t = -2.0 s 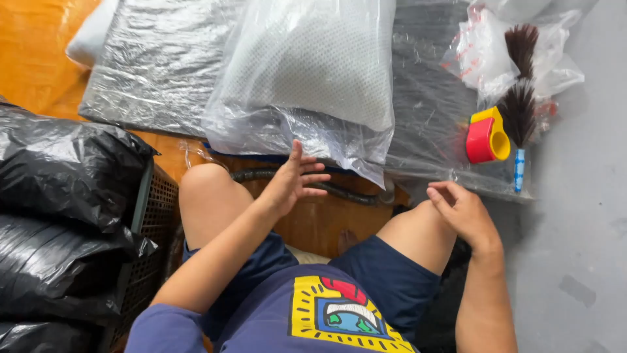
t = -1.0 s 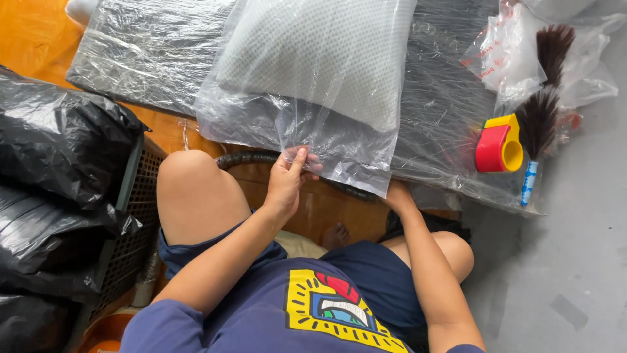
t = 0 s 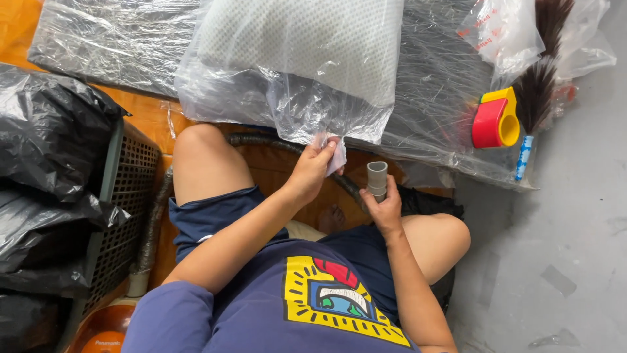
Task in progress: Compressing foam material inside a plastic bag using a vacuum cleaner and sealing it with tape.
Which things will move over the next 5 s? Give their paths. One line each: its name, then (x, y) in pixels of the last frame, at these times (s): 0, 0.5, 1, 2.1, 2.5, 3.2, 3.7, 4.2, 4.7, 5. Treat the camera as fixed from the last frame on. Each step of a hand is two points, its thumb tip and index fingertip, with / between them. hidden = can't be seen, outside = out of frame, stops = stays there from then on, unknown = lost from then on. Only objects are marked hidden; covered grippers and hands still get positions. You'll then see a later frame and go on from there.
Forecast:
white foam pillow in clear plastic bag: (297, 44) (307, 35) (301, 34) (299, 49) (297, 47) (300, 55) stops
vacuum hose with grey nozzle: (377, 182) (396, 142) (394, 147) (374, 157) (375, 154) (374, 156) (376, 154) stops
left hand: (333, 140)/(339, 143) (359, 150)/(352, 143) (366, 135)/(356, 139) (362, 139)/(353, 145) (363, 140)/(360, 145) (365, 143)/(361, 146) (368, 142)/(364, 147) (372, 146)/(365, 147) stops
right hand: (359, 191)/(372, 181) (374, 141)/(388, 143) (376, 151)/(387, 150) (381, 162)/(390, 137) (381, 159)/(386, 139) (379, 159)/(387, 140) (381, 158)/(389, 138) (383, 158)/(393, 141) (381, 157)/(391, 136) (379, 155)/(388, 139)

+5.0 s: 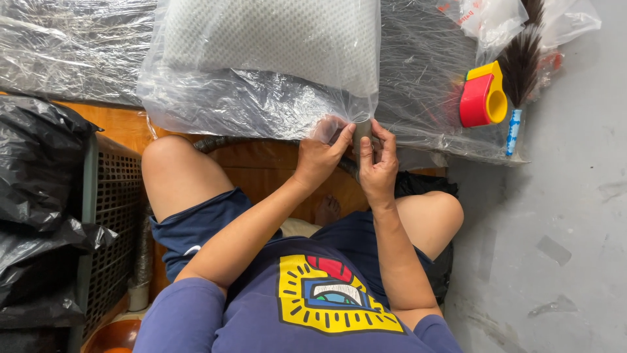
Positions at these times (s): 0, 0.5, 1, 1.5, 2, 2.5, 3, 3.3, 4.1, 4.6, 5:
white foam pillow in clear plastic bag: (267, 39) (269, 41) (269, 44) (269, 46) (267, 43) (269, 37) (266, 34) (269, 33) (271, 16) (274, 1) outside
vacuum hose with grey nozzle: (362, 135) (362, 137) (360, 135) (356, 134) (362, 137) (359, 134) (355, 131) (357, 137) (357, 134) (358, 129) (354, 120)
left hand: (358, 129)/(353, 131) (357, 121)/(346, 135) (353, 121)/(349, 131) (352, 114)/(347, 127) (354, 131)/(350, 131) (360, 119)/(348, 129) (364, 122)/(347, 127) (363, 124)/(346, 130) (364, 116)/(351, 123) (364, 121)/(350, 129) (360, 106)/(340, 114)
right hand: (365, 140)/(374, 122) (360, 140)/(372, 122) (362, 137)/(370, 118) (358, 135)/(367, 118) (365, 133)/(374, 114) (359, 131)/(370, 117) (358, 133)/(377, 112) (359, 136)/(368, 131) (351, 136)/(373, 122) (361, 149)/(379, 120) (371, 136)/(368, 110)

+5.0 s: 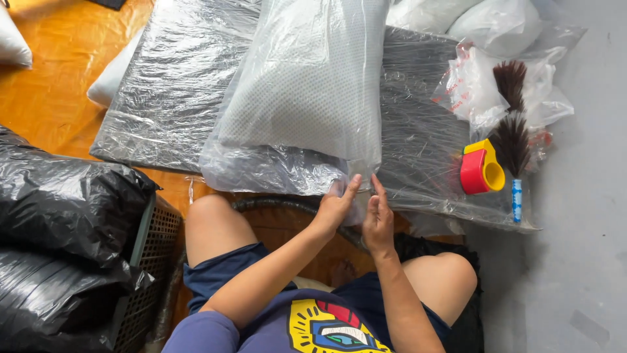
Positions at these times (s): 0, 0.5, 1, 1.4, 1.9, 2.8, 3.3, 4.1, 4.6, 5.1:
white foam pillow in clear plastic bag: (306, 83) (309, 87) (309, 85) (308, 92) (296, 111) (292, 100) (300, 91) (305, 91) (313, 86) (306, 91)
vacuum hose with grey nozzle: (361, 186) (362, 180) (361, 177) (358, 180) (355, 180) (350, 182) (352, 186) (343, 196) (346, 194) (341, 199)
left hand: (364, 175)/(350, 182) (372, 187)/(353, 191) (366, 188)/(355, 194) (364, 200)/(362, 197) (350, 198)/(363, 201) (343, 187)/(363, 216) (327, 188)/(316, 189) (291, 154)/(292, 152) (308, 156)/(304, 147) (213, 138)/(216, 140)
right hand: (375, 199)/(373, 178) (367, 186)/(374, 182) (369, 187)/(373, 184) (371, 183)/(372, 186) (357, 189)/(366, 182) (358, 145)/(319, 161) (350, 160)/(345, 168) (336, 174)/(328, 181) (339, 175)/(331, 180) (336, 165)/(337, 180)

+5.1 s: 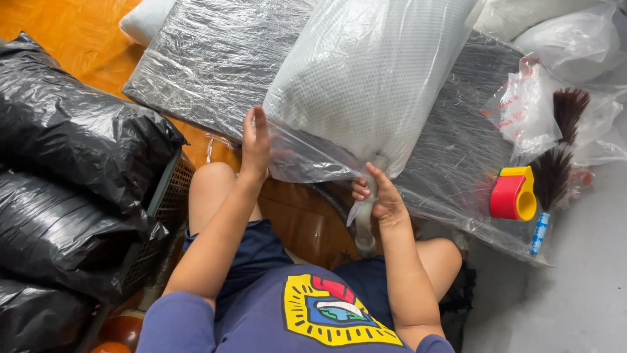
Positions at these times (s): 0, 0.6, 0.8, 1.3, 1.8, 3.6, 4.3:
white foam pillow in clear plastic bag: (362, 78) (354, 102) (356, 106) (352, 106) (361, 128) (355, 116) (369, 86)
vacuum hose with grey nozzle: (366, 198) (370, 205) (368, 211) (375, 210) (395, 206) (376, 220) (378, 209)
left hand: (257, 106)/(255, 107) (255, 136)/(254, 134) (203, 175)/(211, 178) (205, 282)/(206, 286) outside (172, 338)/outside (411, 74)/(397, 28)
right hand: (370, 162)/(367, 178) (374, 168)/(378, 178) (375, 170)/(378, 179) (384, 168)/(382, 170) (412, 162)/(413, 171) (372, 183)/(374, 187) (371, 185)/(375, 192)

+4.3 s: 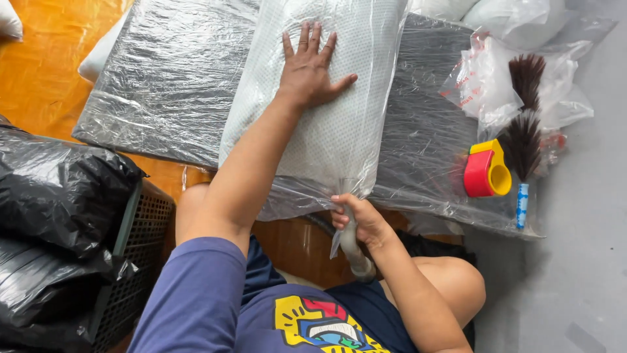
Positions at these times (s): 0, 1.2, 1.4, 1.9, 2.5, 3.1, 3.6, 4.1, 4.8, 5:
white foam pillow in clear plastic bag: (313, 98) (311, 104) (311, 103) (310, 99) (310, 99) (316, 88) (312, 91) (312, 99) (322, 87) (323, 94)
left hand: (355, 77)/(332, 32) (354, 79)/(331, 43) (353, 80)/(331, 38) (351, 85)/(329, 46) (351, 86)/(327, 48) (372, 46)/(352, 6) (365, 52)/(341, 21) (391, 43)/(376, 26) (346, 27)/outside (349, 16)/outside
right hand: (337, 199)/(342, 207) (334, 202)/(330, 199) (333, 203)/(329, 200) (333, 204)/(330, 203) (332, 205)/(329, 204) (330, 203)/(329, 203) (332, 202)/(328, 204) stops

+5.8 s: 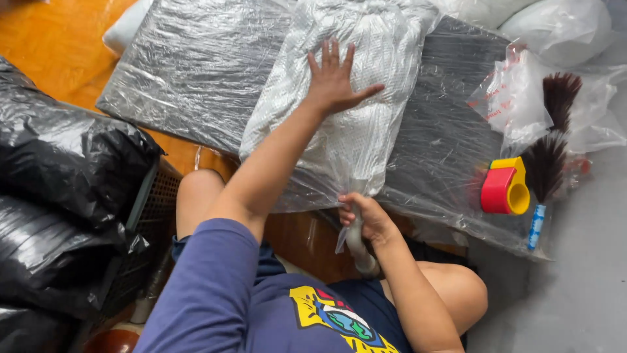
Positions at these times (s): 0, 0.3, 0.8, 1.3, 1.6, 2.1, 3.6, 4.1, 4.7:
white foam pillow in clear plastic bag: (338, 103) (339, 97) (340, 98) (340, 104) (335, 109) (338, 107) (346, 104) (339, 111) (337, 117)
left hand: (378, 90)/(351, 44) (339, 101)/(298, 61) (389, 112)/(353, 57) (377, 124)/(357, 81) (408, 104)/(399, 66) (403, 100)/(391, 58) unknown
right hand: (344, 198)/(345, 200) (346, 201)/(344, 201) (343, 200)/(338, 198) (351, 205)/(349, 204) (345, 211)/(340, 209) (343, 212)/(339, 212) (343, 225)/(337, 224) (342, 221)/(348, 225) (345, 221)/(346, 224)

